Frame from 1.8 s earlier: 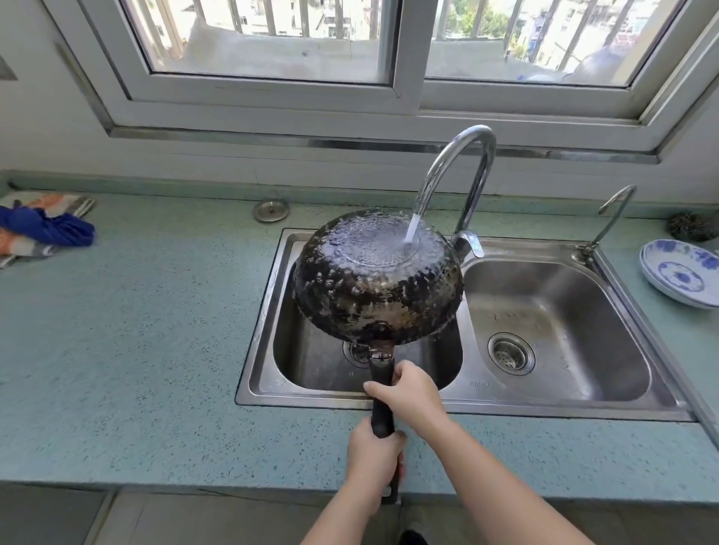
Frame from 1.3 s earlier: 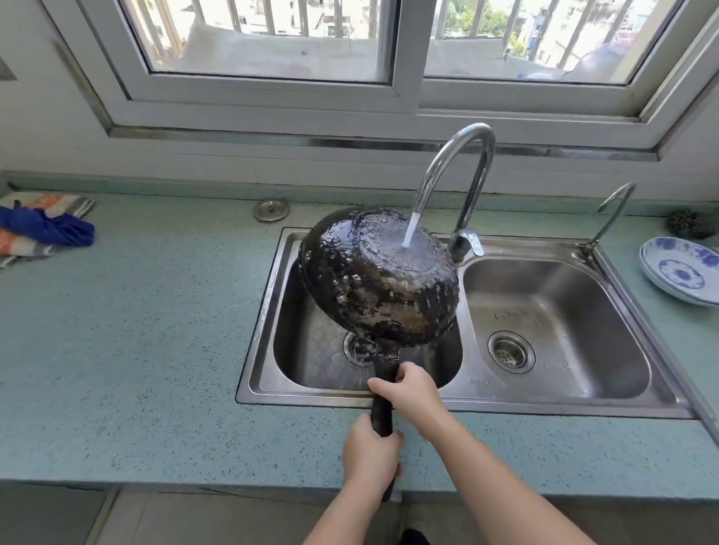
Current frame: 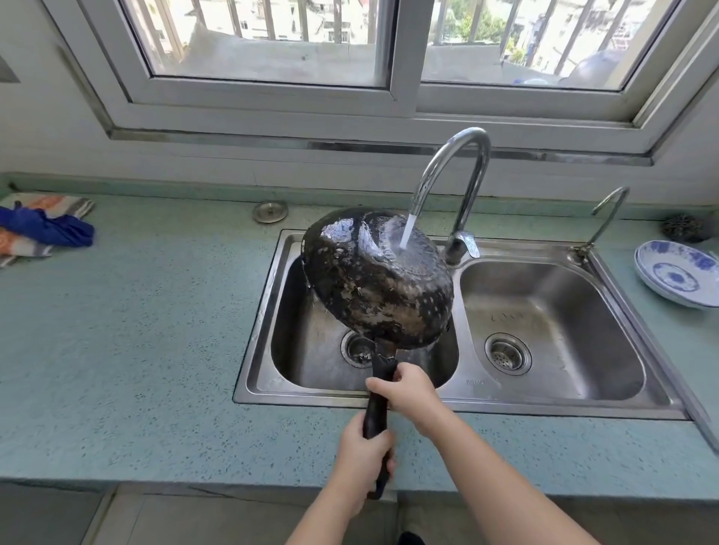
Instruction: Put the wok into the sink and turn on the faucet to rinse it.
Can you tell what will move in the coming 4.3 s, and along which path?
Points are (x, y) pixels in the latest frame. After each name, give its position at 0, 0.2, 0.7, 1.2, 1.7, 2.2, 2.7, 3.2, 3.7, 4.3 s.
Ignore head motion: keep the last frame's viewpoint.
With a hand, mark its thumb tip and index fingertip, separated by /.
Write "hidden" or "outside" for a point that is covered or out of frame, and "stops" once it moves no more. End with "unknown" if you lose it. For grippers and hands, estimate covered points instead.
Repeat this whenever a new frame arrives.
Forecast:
black wok with long handle: (379, 281) (373, 282) (342, 276) (373, 278) (371, 291) (366, 299) stops
left hand: (387, 438)/(387, 434) (386, 437)/(388, 436) (357, 424)/(362, 423) (357, 437)/(358, 430) (379, 440)/(367, 428) (388, 439)/(371, 433) (374, 418)/(361, 392) (441, 354)/(432, 349) (445, 363)/(442, 336) (449, 366)/(444, 337)
right hand: (365, 379)/(380, 382) (364, 384)/(376, 386) (340, 377)/(349, 382) (350, 380)/(349, 391) (366, 386)/(362, 392) (367, 404)/(371, 402) (389, 393)/(386, 383) (475, 317)/(477, 299) (470, 305)/(471, 266) (467, 301)/(465, 269)

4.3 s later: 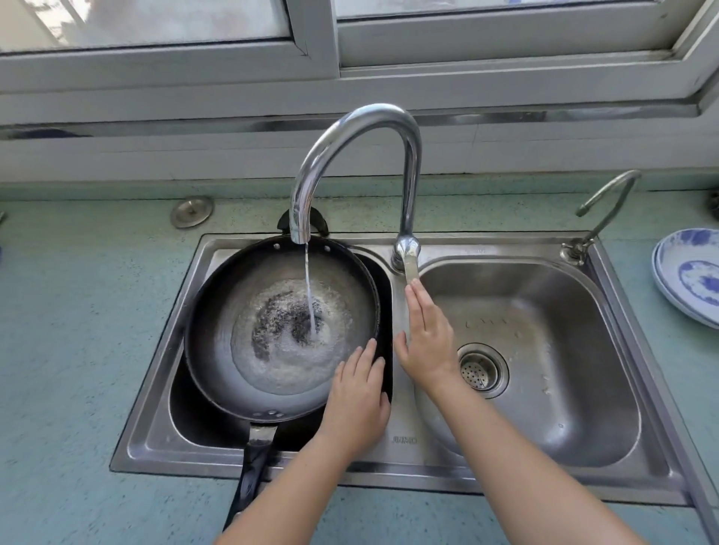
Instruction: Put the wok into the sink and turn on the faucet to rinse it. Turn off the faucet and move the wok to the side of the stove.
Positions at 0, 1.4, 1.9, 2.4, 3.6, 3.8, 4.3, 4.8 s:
black wok with long handle: (282, 330) (282, 330) (281, 326) (279, 324) (256, 310) (257, 310) (270, 302) (252, 302)
chrome faucet lever: (410, 264) (385, 276) stops
left hand: (377, 416)/(376, 376) outside/(242, 493) outside/(256, 493) outside/(247, 496) outside/(190, 539) outside outside/(203, 543) outside/(220, 529)
right hand: (401, 335)/(403, 289) (255, 496)/(272, 460) (246, 498)/(259, 476) (231, 492)/(233, 483) (142, 505)/(182, 468) (135, 510)/(179, 469) (207, 468)/(202, 479) (198, 468)/(208, 471)

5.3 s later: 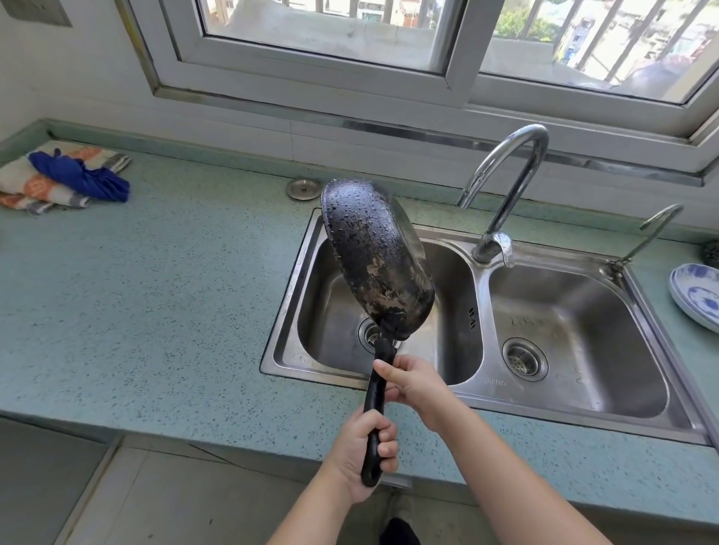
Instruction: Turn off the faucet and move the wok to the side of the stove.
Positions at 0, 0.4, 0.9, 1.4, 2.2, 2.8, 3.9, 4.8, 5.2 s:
black wok with long handle: (377, 261) (367, 262) (364, 262) (362, 263) (385, 259) (409, 268) (401, 283) (410, 277) (413, 281)
left hand: (391, 424)/(384, 424) (397, 430)/(376, 438) (389, 432)/(371, 439) (384, 433)/(367, 439) (391, 427)/(379, 437) (409, 430)/(407, 409) (414, 433)/(418, 415) (407, 429)/(406, 415) (417, 439)/(416, 423)
right hand: (371, 363)/(377, 369) (360, 360)/(369, 367) (356, 362)/(365, 366) (352, 363)/(362, 367) (366, 364)/(373, 372) (379, 368)/(383, 377) (385, 379)/(385, 388) (369, 384)/(386, 385) (381, 395)/(397, 392)

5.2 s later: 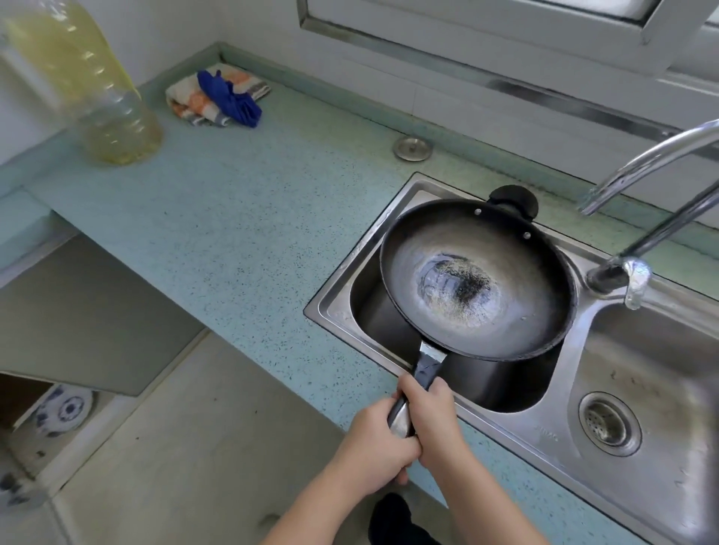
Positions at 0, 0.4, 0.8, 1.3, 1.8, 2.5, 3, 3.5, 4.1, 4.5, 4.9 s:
black wok with long handle: (477, 281) (430, 279) (256, 270) (15, 286) outside hidden hidden hidden hidden hidden hidden
left hand: (412, 443)/(419, 429) (346, 472)/(357, 445) (206, 496)/(216, 468) (111, 507)/(83, 478) outside outside unknown
right hand: (399, 384)/(414, 389) (341, 402)/(356, 404) (202, 416)/(221, 419) (79, 457)/(93, 447) outside outside unknown

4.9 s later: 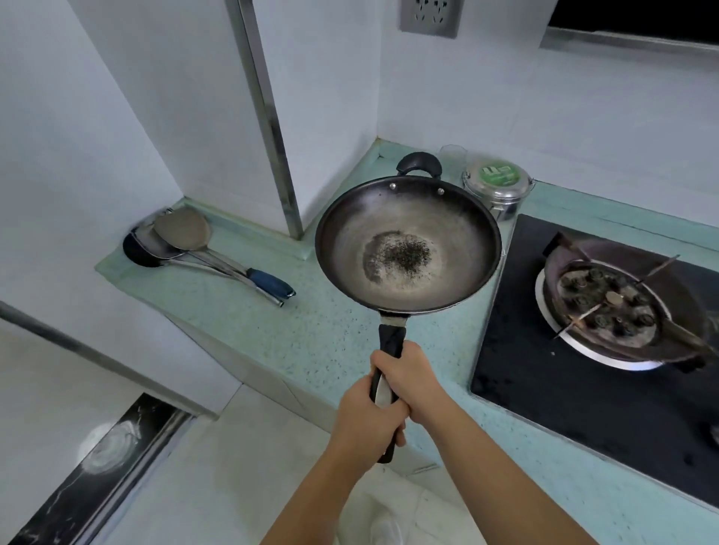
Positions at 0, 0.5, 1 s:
black wok with long handle: (408, 246) (398, 227) (395, 224)
left hand: (403, 402)/(405, 401) (425, 363)/(423, 354) (456, 357)/(446, 330)
right hand: (372, 361)/(383, 363) (388, 334)/(398, 335) (407, 317)/(410, 322)

